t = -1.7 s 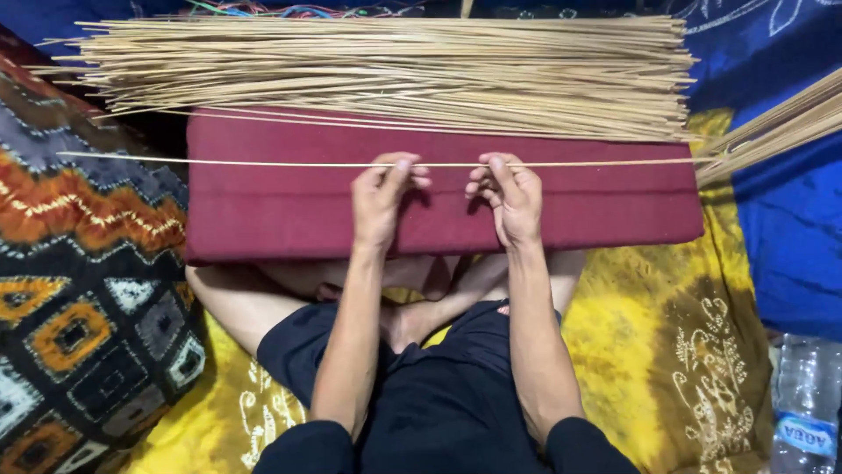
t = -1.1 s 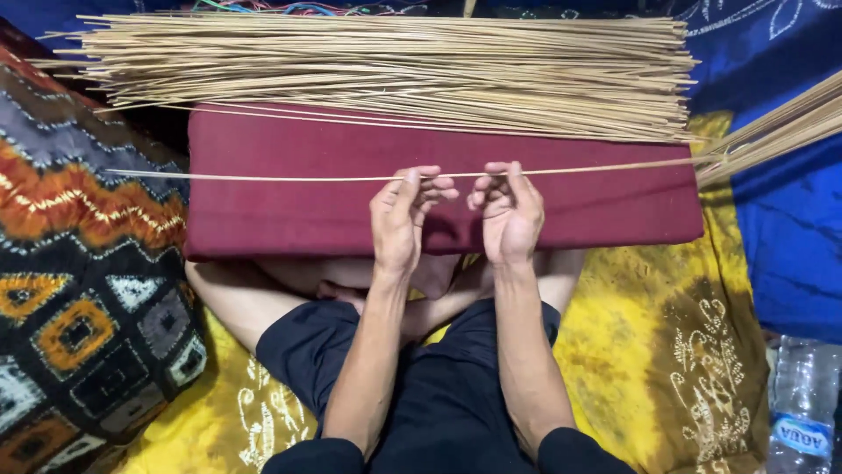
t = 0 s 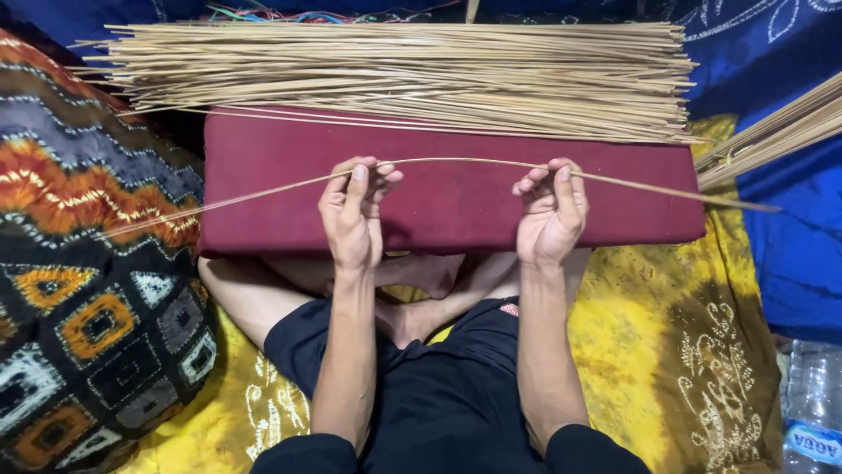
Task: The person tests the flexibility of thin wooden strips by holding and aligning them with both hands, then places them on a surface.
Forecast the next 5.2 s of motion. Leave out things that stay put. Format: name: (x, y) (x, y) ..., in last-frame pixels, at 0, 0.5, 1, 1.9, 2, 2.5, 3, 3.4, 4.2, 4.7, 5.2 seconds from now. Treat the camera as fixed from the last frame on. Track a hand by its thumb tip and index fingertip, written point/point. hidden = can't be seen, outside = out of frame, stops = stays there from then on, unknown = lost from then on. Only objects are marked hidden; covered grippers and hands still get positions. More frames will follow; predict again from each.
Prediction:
thin wooden strip: (441, 159) (437, 170) (437, 164) (421, 177) (409, 176) (455, 187) (406, 156) (456, 169) (472, 183) (469, 171) (449, 180)
left hand: (358, 169)/(372, 160) (352, 174)/(369, 166) (337, 173)/(349, 163) (333, 176)/(324, 172) (371, 176)/(363, 170) (370, 164)/(372, 148) (328, 135)/(260, 117) (350, 106)/(341, 81) (358, 82)/(328, 43) (382, 71)/(378, 49) (379, 81)/(382, 57)
right hand: (570, 171)/(557, 162) (580, 173)/(557, 166) (583, 168)/(563, 160) (582, 172)/(572, 163) (558, 173)/(550, 165) (500, 196)/(483, 189) (538, 191)/(522, 178) (503, 204)/(488, 181) (508, 202)/(491, 196) (483, 161)/(454, 148) (411, 102)/(392, 80)

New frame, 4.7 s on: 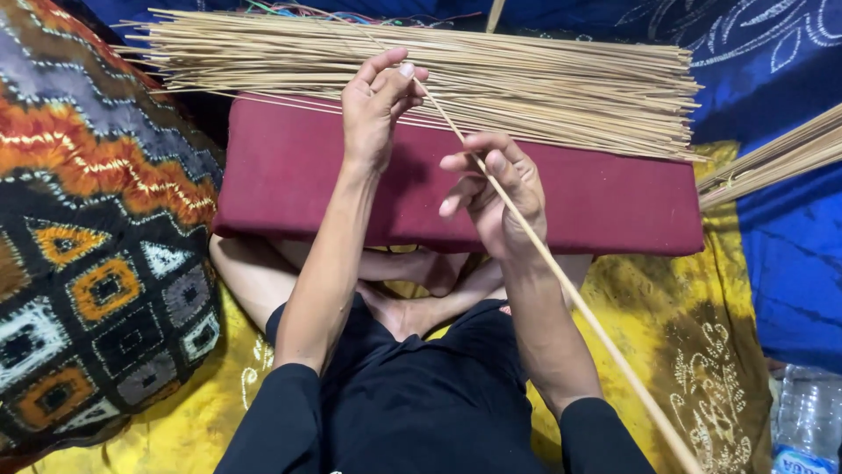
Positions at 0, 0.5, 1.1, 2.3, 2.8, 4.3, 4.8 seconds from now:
thin wooden strip: (484, 170) (464, 178) (460, 180) (460, 191) (445, 202) (441, 216) (442, 213)
left hand: (405, 72)/(402, 51) (402, 81)/(407, 58) (339, 21)/(320, 3) (343, 33)/(329, 22) (351, 38)/(341, 26) (358, 49)/(346, 26) (360, 50)/(342, 23)
right hand: (499, 157)/(471, 144) (431, 101)/(415, 79) (421, 123)/(400, 100) (404, 89)/(384, 89) (393, 102)/(374, 99) (391, 117)/(376, 110) (399, 119)/(384, 113)

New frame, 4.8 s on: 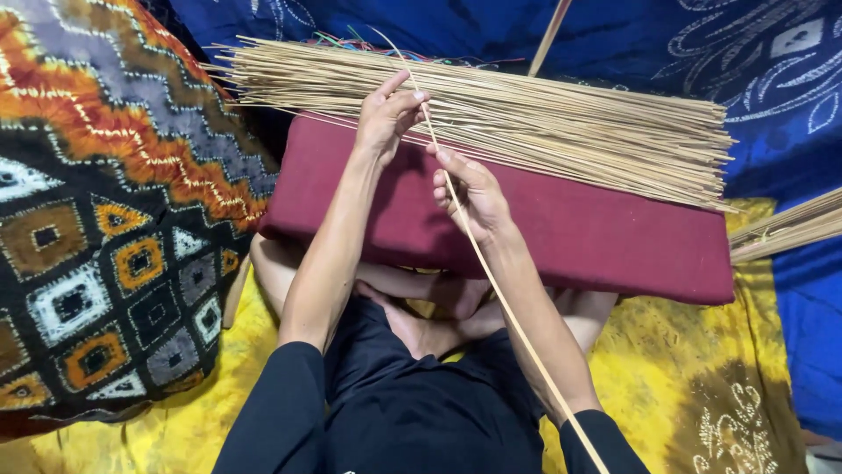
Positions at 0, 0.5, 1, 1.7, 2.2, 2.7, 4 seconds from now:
thin wooden strip: (475, 246) (476, 249) (469, 259) (492, 236) (498, 209) (480, 214) (454, 215)
left hand: (417, 96)/(404, 72) (419, 91)/(404, 63) (422, 95)/(413, 65) (425, 95)/(407, 60) (428, 95)/(420, 73) (404, 85)/(393, 59) (389, 73)/(395, 60)
right hand: (446, 157)/(433, 150) (451, 167)/(437, 165) (446, 180)/(433, 173) (469, 168)/(449, 162) (472, 151)/(448, 143) (451, 161)/(431, 154) (428, 146)/(408, 155)

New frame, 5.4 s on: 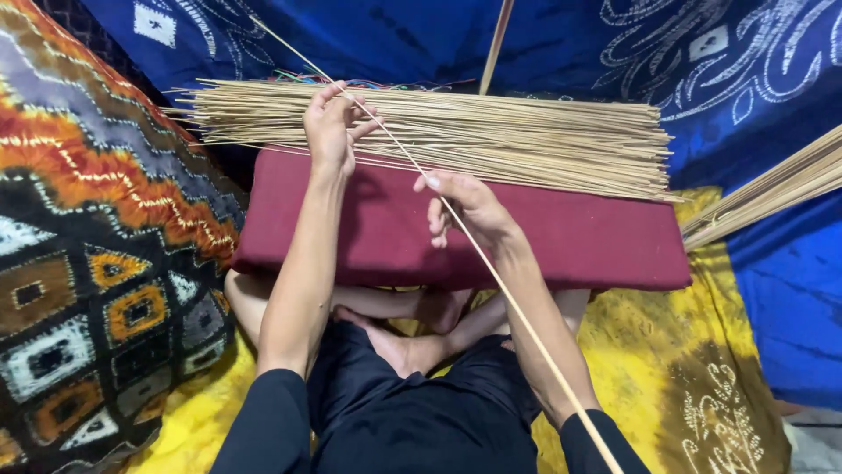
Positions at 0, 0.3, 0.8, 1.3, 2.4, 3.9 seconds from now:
thin wooden strip: (438, 194) (440, 198) (446, 191) (452, 194) (446, 168) (416, 148)
left hand: (347, 97)/(339, 85) (366, 104)/(363, 89) (358, 94)/(353, 84) (314, 112)/(309, 104) (297, 129)/(292, 124) (370, 140)/(369, 132)
right hand: (433, 180)/(418, 189) (440, 195)/(425, 194) (458, 200)/(433, 176) (452, 197)/(427, 174) (464, 194)/(458, 176) (505, 151)/(491, 144)

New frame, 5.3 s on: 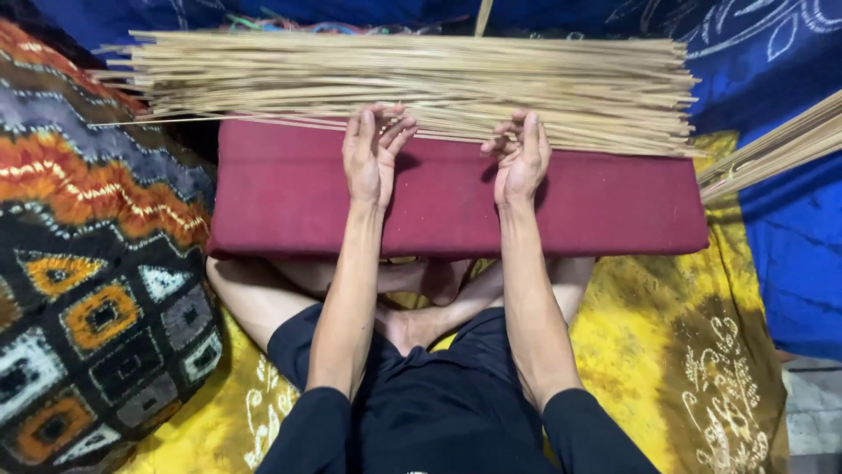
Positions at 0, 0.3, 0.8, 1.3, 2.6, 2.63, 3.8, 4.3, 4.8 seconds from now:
thin wooden strip: (408, 118) (417, 131) (403, 128) (401, 132) (401, 147) (396, 142) (406, 147) stops
left hand: (362, 114)/(377, 107) (361, 116)/(384, 114) (348, 104)/(359, 96) (326, 101)/(351, 101) (373, 140)/(384, 129) (377, 140)/(388, 130) (406, 143)/(416, 132) (394, 138)/(403, 130) (400, 142)/(413, 136)
right hand: (538, 118)/(519, 115) (545, 120)/(520, 120) (556, 116)/(534, 115) (570, 111)/(543, 117) (566, 149)/(541, 149) (561, 147)/(537, 146) (508, 138)/(487, 141) (518, 139)/(495, 143) (518, 138)/(496, 139)

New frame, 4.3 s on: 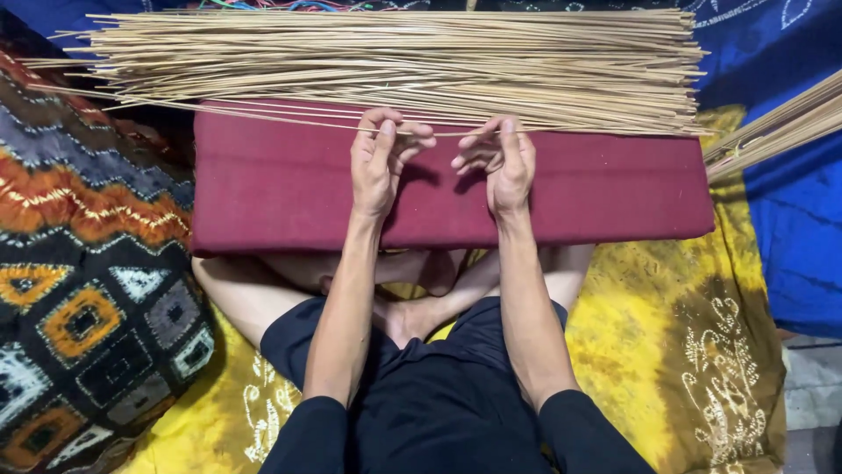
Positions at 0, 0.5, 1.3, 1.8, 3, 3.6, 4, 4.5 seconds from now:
thin wooden strip: (392, 132) (393, 134) (378, 126) (418, 207) (380, 204) (434, 209) (438, 213) (467, 216)
left hand: (385, 123)/(394, 115) (390, 128)/(404, 122) (391, 127)/(394, 111) (379, 209)/(400, 197) (338, 207)/(353, 198) (370, 206)/(391, 206) (383, 210)/(413, 208) (388, 213)/(409, 207)
right hand: (515, 123)/(490, 127) (515, 122)/(492, 123) (527, 143)/(502, 137) (572, 208)/(544, 201) (630, 216)/(601, 203) (597, 214)/(567, 207) (559, 215)/(527, 211) (540, 210)/(510, 209)

